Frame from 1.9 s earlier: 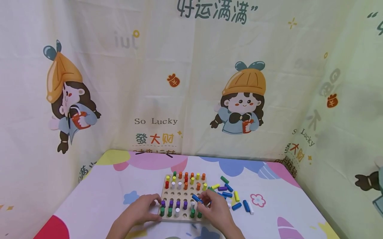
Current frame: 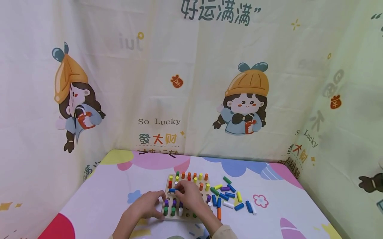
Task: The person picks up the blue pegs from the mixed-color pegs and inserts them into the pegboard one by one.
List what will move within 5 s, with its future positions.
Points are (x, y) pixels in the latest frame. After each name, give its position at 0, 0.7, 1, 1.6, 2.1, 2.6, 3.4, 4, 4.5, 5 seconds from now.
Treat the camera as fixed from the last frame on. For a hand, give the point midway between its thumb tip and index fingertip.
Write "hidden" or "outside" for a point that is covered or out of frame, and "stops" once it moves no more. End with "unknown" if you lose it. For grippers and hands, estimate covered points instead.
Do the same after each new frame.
right hand: (173, 192) (171, 192) (169, 191) (170, 192) (173, 196) (183, 194) (200, 190) (211, 193) (213, 199) (213, 202)

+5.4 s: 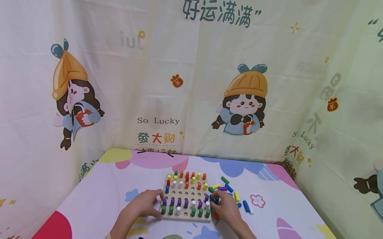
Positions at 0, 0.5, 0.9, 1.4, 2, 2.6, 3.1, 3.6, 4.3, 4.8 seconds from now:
blue wooden peg: (211, 199) (212, 198) (213, 198) (214, 193) (212, 190) (206, 189) (199, 187) (190, 187) (184, 190) (180, 192)
right hand: (210, 203) (212, 203) (214, 203) (216, 200) (212, 196) (207, 194) (199, 191) (191, 192) (184, 194) (181, 195)

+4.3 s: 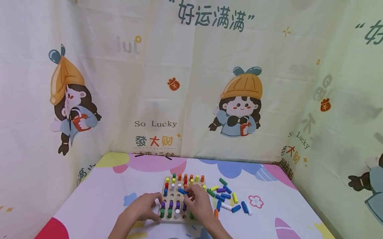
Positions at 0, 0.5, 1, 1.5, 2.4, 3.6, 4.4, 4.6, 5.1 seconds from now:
blue wooden peg: (183, 192) (179, 193) (175, 193) (174, 195) (173, 193) stops
right hand: (183, 196) (179, 197) (176, 196) (175, 196) (172, 192) (175, 197) (189, 198) (192, 198) (199, 197)

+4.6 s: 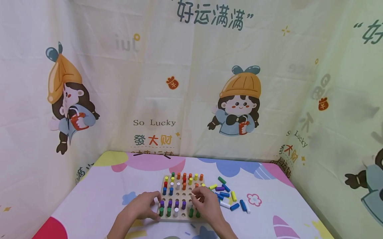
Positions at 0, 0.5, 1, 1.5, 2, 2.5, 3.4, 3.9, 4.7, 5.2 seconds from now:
right hand: (191, 197) (198, 196) (205, 195) (211, 195) (215, 195) (218, 196) (221, 198) (221, 199) (221, 197) (219, 195)

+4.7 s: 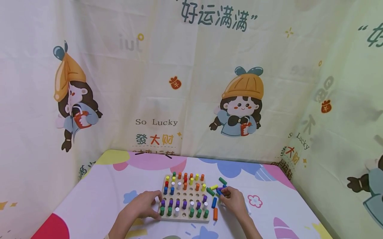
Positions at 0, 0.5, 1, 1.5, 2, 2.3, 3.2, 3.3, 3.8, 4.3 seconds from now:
blue wooden peg: (219, 192) (218, 191) (216, 190) (211, 188) (204, 188) (201, 188) (190, 190) (188, 190) (182, 191) (180, 192)
right hand: (222, 198) (220, 196) (217, 194) (212, 193) (205, 192) (201, 192) (190, 194) (188, 194) (183, 195) (181, 194)

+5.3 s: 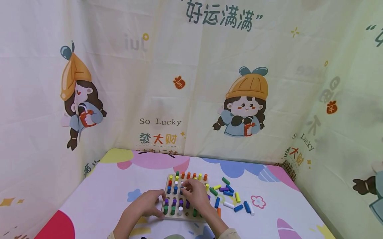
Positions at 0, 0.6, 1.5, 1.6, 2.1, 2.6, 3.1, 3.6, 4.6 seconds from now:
right hand: (181, 190) (184, 192) (198, 192) (200, 192) (208, 193) (212, 196) (215, 200) (217, 205) (218, 205)

